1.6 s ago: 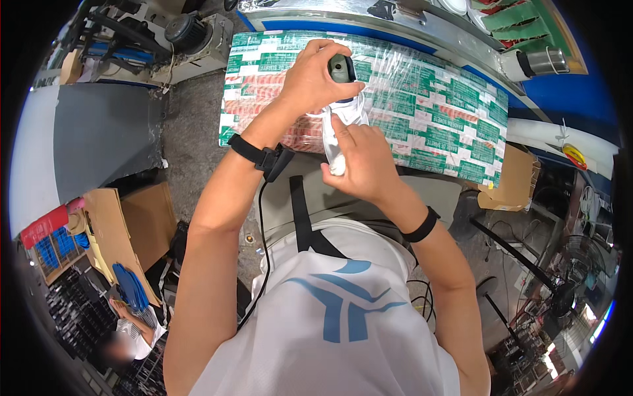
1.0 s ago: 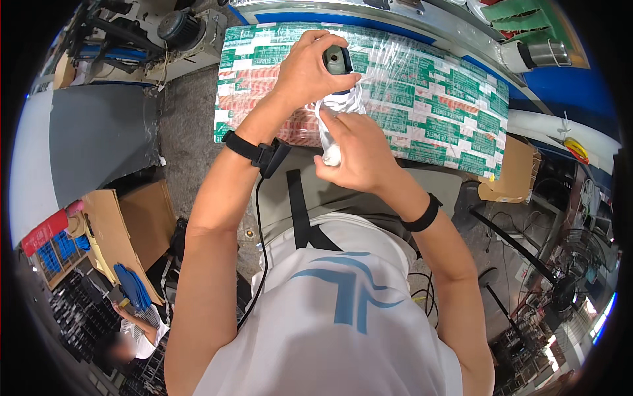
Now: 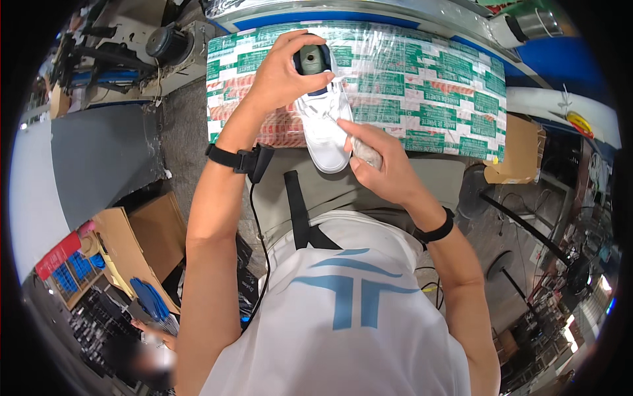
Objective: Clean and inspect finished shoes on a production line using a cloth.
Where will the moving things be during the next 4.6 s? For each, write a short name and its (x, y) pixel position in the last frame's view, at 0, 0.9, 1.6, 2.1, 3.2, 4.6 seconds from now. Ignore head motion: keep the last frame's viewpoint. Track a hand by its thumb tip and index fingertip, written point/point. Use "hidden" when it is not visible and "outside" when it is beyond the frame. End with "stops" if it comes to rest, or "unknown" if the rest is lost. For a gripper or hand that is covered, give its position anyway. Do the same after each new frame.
white sneaker on a green last: (321, 111) (303, 102) outside outside hidden hidden
white sneaker on a green last: hidden hidden outside outside (329, 91) (317, 90)
metal hook tool with cloth-wrapped handle: (364, 151) (378, 136) (414, 106) (409, 108) (417, 103) (350, 73)
left hand: (328, 76)/(324, 43) (273, 78)/(253, 46) outside outside (331, 106)/(303, 76) (309, 67)/(294, 42)
right hand: (349, 166)/(341, 124) (355, 148)/(370, 101) (402, 104)/(423, 70) (397, 108)/(418, 74) (400, 105)/(418, 79) (338, 75)/(341, 59)

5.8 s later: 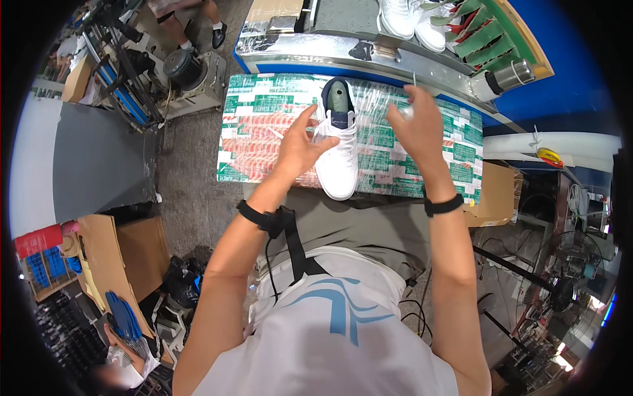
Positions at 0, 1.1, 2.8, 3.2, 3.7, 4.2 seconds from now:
metal hook tool with cloth-wrapped handle: (407, 110) (327, 196) (339, 178) (364, 185) (339, 182) (365, 179)
left hand: (335, 140)/(313, 107) (340, 124)/(344, 84) (353, 122)/(349, 87) (353, 122)/(349, 87) (353, 122)/(349, 88) (347, 120)/(348, 87)
right hand: (389, 112)/(401, 93) (310, 212)/(311, 173) (333, 182)/(341, 140) (352, 198)/(351, 160) (333, 187)/(337, 148) (351, 184)/(361, 149)

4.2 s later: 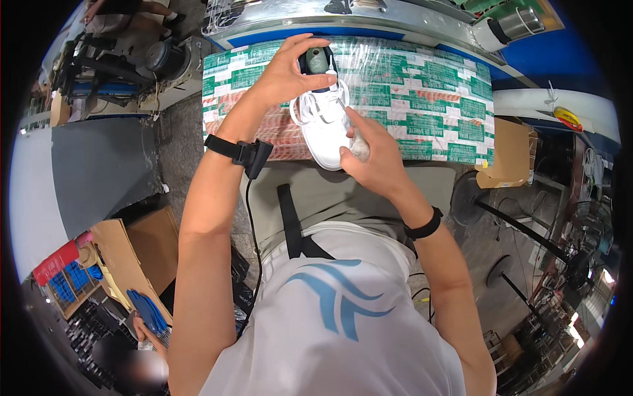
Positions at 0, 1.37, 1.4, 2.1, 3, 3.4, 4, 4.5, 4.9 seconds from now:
white sneaker on a green last: (322, 109) outside outside outside stops
white sneaker on a green last: outside outside outside outside (322, 109) (326, 109) (325, 112) (324, 105) (326, 111)
metal hook tool with cloth-wrapped handle: (359, 146) (379, 114) (377, 115) (381, 118) (399, 104) (334, 146) (344, 167) (327, 159) (349, 172)
left hand: (333, 82)/(329, 46) outside outside outside (300, 118)/(295, 117) (307, 74)/(298, 45) (325, 91)/(330, 45) (328, 91)/(325, 46) (327, 107)/(306, 120)
right hand: (343, 152)/(352, 112) (372, 112)/(378, 90) (372, 113)/(377, 91) (374, 117)/(378, 97) (380, 108)/(394, 83) (327, 146)/(325, 98) (328, 182)/(332, 135) (313, 160)/(317, 110) (336, 183)/(333, 133)

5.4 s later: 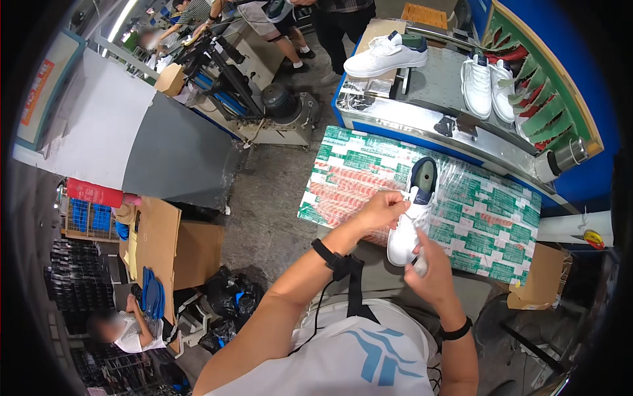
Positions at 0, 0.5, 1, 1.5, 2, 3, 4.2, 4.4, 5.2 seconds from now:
metal hook tool with cloth-wrapped handle: (420, 264) (425, 221) (424, 248) (431, 242) (456, 259) (419, 256) (426, 283) (423, 266) (427, 263)
left hand: (411, 204)/(402, 214) (408, 238)/(404, 240) (424, 196)/(424, 165) (426, 198)/(429, 169) (425, 193)/(428, 166) (428, 197)/(428, 169) (427, 201)/(427, 172) stops
right hand: (408, 269)/(421, 230) (411, 221)/(439, 188) (412, 249)/(431, 212) (418, 245)/(432, 212) (440, 264)/(454, 232) (408, 257)/(423, 215) (416, 283)/(433, 244) (416, 267)/(422, 225) (420, 262)/(430, 228)

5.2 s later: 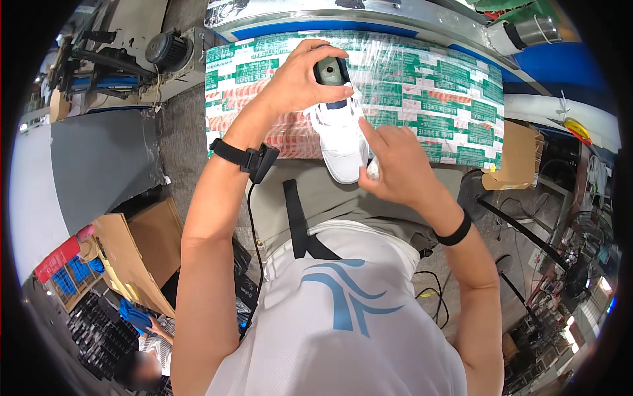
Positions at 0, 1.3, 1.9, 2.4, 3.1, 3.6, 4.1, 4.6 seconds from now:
white sneaker on a green last: (338, 121) (331, 112) (338, 116) (313, 109) outside outside outside outside
metal hook tool with cloth-wrapped handle: (373, 168) hidden hidden (389, 117) (397, 118) (395, 119) stops
left hand: (348, 95)/(346, 59) (305, 107)/(304, 116) (324, 124)/(300, 101) (327, 110)/(302, 77) outside outside outside outside
right hand: (364, 169)/(364, 123) (355, 99)/(351, 102) (363, 112)/(358, 105) (379, 113)/(385, 93) (391, 114)/(398, 97) (390, 117)/(396, 100) (385, 122)/(389, 105) (386, 120)/(391, 102)

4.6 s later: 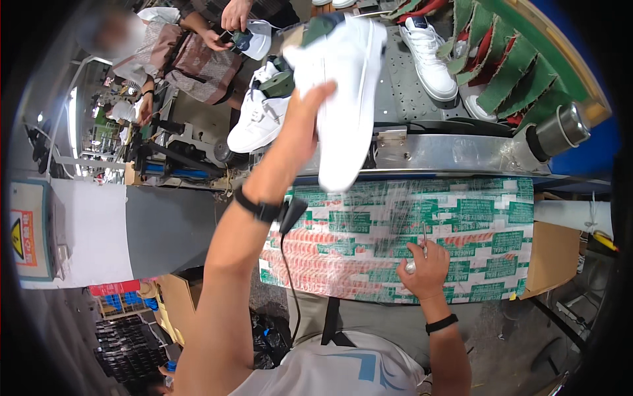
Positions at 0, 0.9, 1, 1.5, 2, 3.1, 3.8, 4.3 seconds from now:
white sneaker on a green last: (341, 94) (340, 274) (343, 273) (352, 271) stops
metal hook tool with cloth-wrapped handle: (411, 265) (351, 307) (350, 296) (320, 328) (378, 298) (382, 299) (354, 304) (359, 310)
left hand: (331, 88)/(340, 82) (317, 246)/(318, 227) (349, 252)/(347, 210) (359, 243)/(362, 207) (373, 249)/(372, 211) (371, 242)/(367, 208) (375, 241)/(370, 209) (374, 246)/(369, 207)
right hand: (407, 261)/(412, 246) (345, 302)/(345, 272) (347, 294)/(344, 263) (312, 332)/(311, 303) (366, 299)/(377, 260) (367, 303)/(380, 266) (349, 306)/(347, 274) (353, 307)/(351, 277)

